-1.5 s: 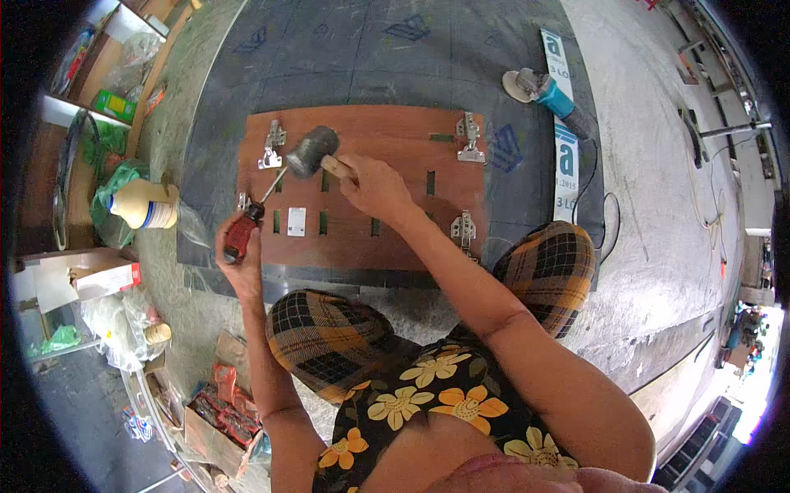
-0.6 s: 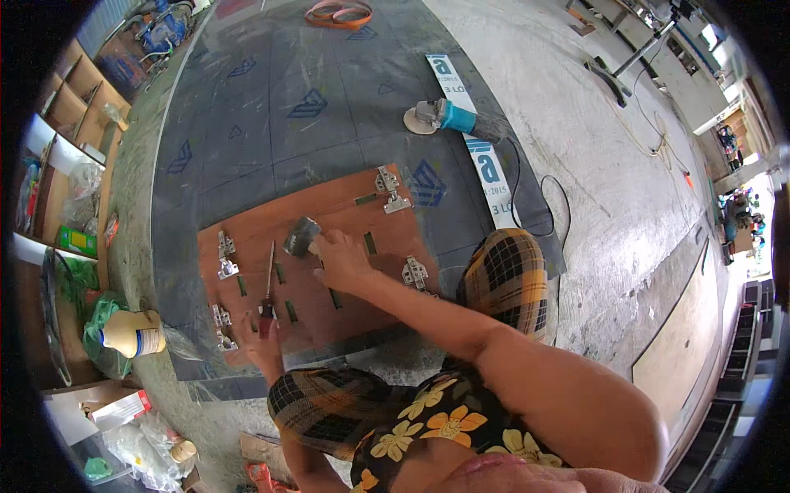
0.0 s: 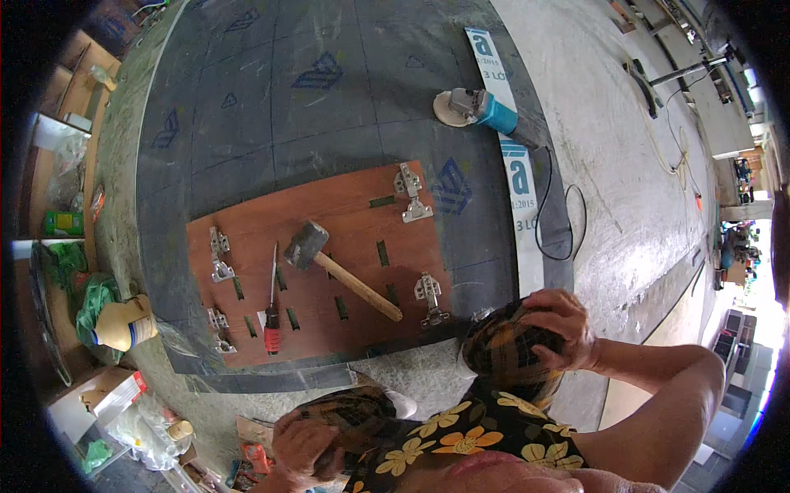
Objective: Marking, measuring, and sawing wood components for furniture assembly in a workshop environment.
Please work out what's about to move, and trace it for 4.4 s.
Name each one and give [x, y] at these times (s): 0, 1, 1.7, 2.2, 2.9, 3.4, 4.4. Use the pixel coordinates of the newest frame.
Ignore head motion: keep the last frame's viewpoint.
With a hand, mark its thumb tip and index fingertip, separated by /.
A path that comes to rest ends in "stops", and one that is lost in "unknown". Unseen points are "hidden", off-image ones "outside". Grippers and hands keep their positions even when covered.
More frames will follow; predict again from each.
left hand: [340, 446]/[332, 427] outside [427, 402]/[406, 387] [580, 333]/[560, 316] [676, 192]/[663, 192] [662, 190]/[651, 193] [647, 101]/[643, 107]
right hand: [533, 347]/[526, 318] [516, 447]/[517, 407] outside [653, 466]/[635, 448] [723, 322]/[709, 322] [739, 246]/[728, 250] [697, 82]/[692, 90]

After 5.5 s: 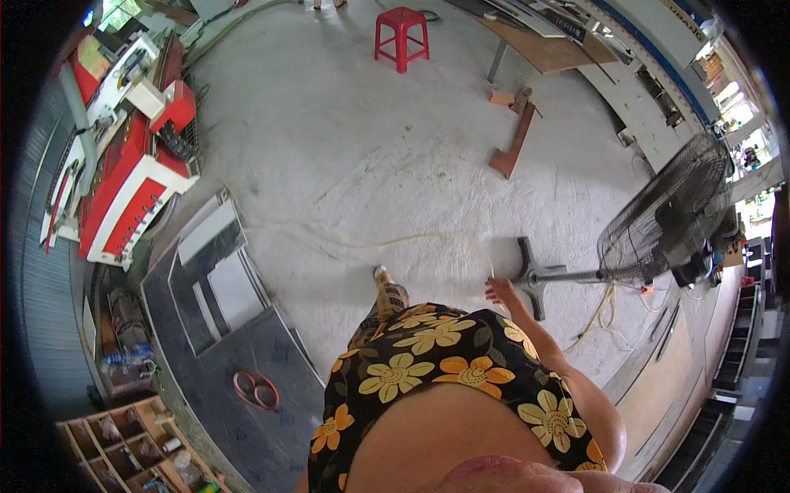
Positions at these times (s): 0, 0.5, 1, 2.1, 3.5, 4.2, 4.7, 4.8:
red plastic stool: [401, 36] [401, 36] [401, 36] [401, 36] [390, 29] [400, 53] [435, 37] [431, 37]
left hand: [342, 331]/[344, 334] [307, 208]/[310, 211] [350, 161]/[350, 166] [402, 46]/[399, 50] [394, 33]/[389, 19] [398, 55]/[398, 51] [420, 23]/[420, 26] [430, 19]/[433, 21]
right hand: [484, 276]/[481, 284] [476, 232]/[471, 242] [491, 143]/[487, 152] [469, 85]/[462, 93] [450, 53]/[446, 58] [462, 64]/[458, 69] [440, 38]/[441, 40] [433, 37]/[434, 40]

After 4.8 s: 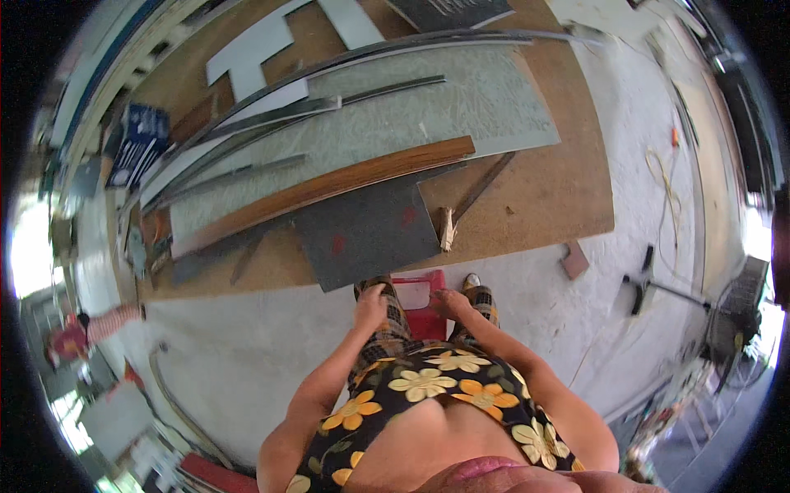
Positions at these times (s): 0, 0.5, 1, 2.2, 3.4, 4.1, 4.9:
red plastic stool: [422, 304] [422, 308] [428, 285] [416, 289] stops
long metal saw blade: [483, 185] [483, 185] [483, 185] [487, 180] [492, 217] [492, 230] [501, 250]
beige handle wrap: [446, 229] [446, 229] [446, 229] [456, 227] [463, 244] [471, 262] [491, 267]
left hand: [382, 298]/[379, 286] [423, 302]/[426, 289] [430, 294]/[435, 280] [453, 240]/[447, 228] [462, 231]/[464, 224] [474, 241]/[473, 240] [480, 260]/[480, 257]
right hand: [433, 309]/[430, 301] [405, 315]/[404, 303] [413, 302]/[412, 289] [471, 190]/[489, 188] [482, 223]/[481, 222] [487, 246]/[486, 243] [501, 260]/[497, 253]

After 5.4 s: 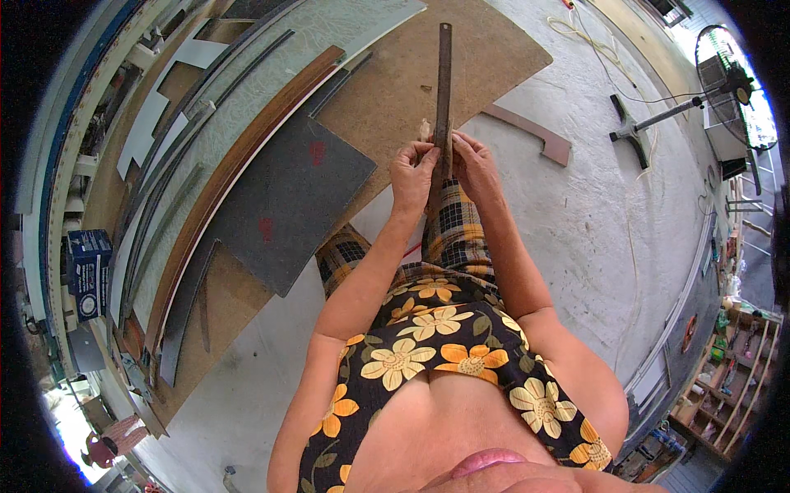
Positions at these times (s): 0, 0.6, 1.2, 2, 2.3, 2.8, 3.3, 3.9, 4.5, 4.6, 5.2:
long metal saw blade: [443, 105] [471, 107] [439, 111] [353, 118] [366, 126] [454, 105] [467, 100] [431, 101] [437, 84] [430, 89] [419, 95]
beige handle wrap: [448, 154] [458, 141] [438, 155] [368, 143] [380, 158] [455, 129] [467, 121] [436, 127] [442, 110] [435, 112] [422, 117]
long brown wood-grain strip: [216, 169] [216, 169] [216, 169] [216, 169] [216, 169] [216, 169] [229, 171] [240, 187] [235, 226] stops
left hand: [435, 148]/[435, 152] [452, 158]/[449, 146] [434, 175]/[418, 166] [349, 221]/[342, 213] [321, 224]/[316, 218] [280, 167]/[265, 156] [270, 141]/[243, 125] [277, 164]/[264, 148] [305, 186]/[294, 174] [311, 188]/[296, 178] [251, 227]/[237, 223]
right hand: [452, 137]/[439, 135] [460, 140]/[453, 136] [440, 161]/[434, 156] [370, 150]/[370, 155] [377, 155]/[376, 165] [452, 133]/[445, 134] [466, 126]/[458, 127] [432, 132]/[425, 135] [437, 116]/[430, 101] [427, 119]/[421, 106] [415, 121]/[412, 113]

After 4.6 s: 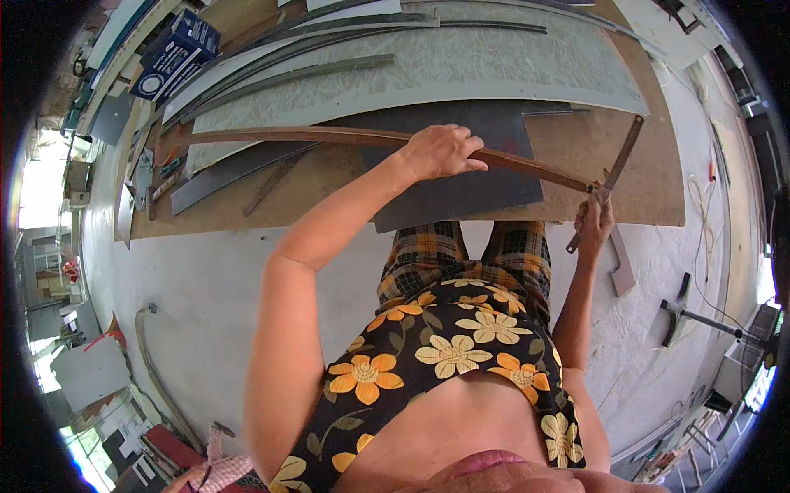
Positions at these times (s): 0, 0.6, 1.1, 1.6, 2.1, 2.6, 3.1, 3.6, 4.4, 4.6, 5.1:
long metal saw blade: [612, 179] [599, 173] [585, 144] [576, 145] [567, 187] [553, 203] [554, 206] [555, 182] [554, 181] [555, 172] [549, 193]
beige handle wrap: [601, 197] [588, 190] [580, 163] [571, 166] [564, 214] [553, 232] [554, 234] [555, 205] [553, 201] [553, 195] [548, 220]
long brown wood-grain strip: [389, 138] [384, 141] [406, 171] [417, 171] [420, 168] [422, 167] [417, 169] [411, 170] [405, 171] [410, 169] [399, 172]
left hand: [481, 169]/[472, 148] [397, 150]/[387, 136] [371, 186]/[362, 173] [493, 183]/[499, 149] [537, 165]/[533, 151] [536, 167]/[531, 151] stops
right hand: [594, 197]/[595, 183] [583, 189]/[582, 180] [571, 163]/[569, 159] [561, 169]/[563, 163] [562, 225]/[569, 207] [552, 242]/[555, 223] [550, 242]/[555, 227] [551, 222]/[555, 203] [550, 212]/[553, 203] [549, 208]/[554, 195] [542, 223]/[547, 213]

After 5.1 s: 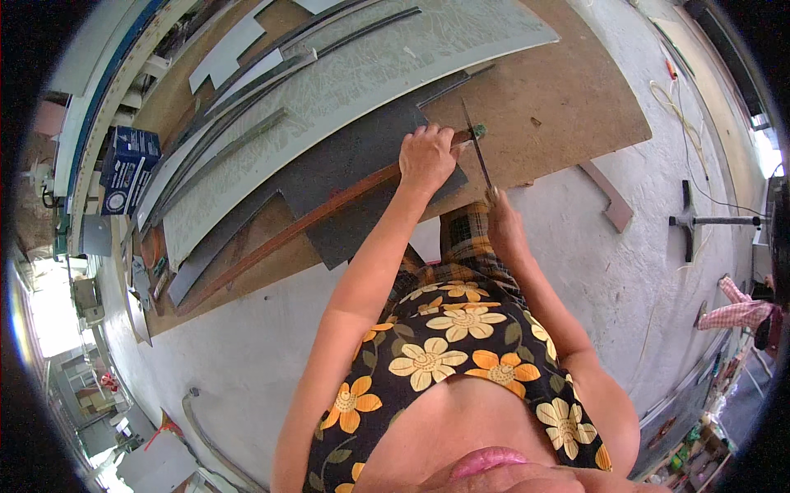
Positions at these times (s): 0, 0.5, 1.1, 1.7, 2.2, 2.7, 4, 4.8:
long metal saw blade: [484, 168] [476, 173] [469, 174] [473, 178] [557, 148] [739, 291] [526, 137] [459, 129]
beige handle wrap: [492, 195] [489, 201] [481, 190] [482, 199] [556, 182] [727, 283] [530, 170] [473, 152]
left hand: [458, 146]/[445, 138] [442, 145]/[426, 137] [443, 148]/[427, 139] [438, 143]/[422, 133] [434, 142]/[418, 133] [434, 143]/[420, 133] [446, 146]/[432, 136] [445, 147]/[433, 138]
right hand: [488, 201]/[489, 189] [486, 209]/[485, 190] [482, 205]/[483, 196] [482, 214]/[483, 205] [545, 189]/[546, 176] [726, 277]/[732, 263] [520, 186]/[520, 169] [476, 172]/[479, 161]

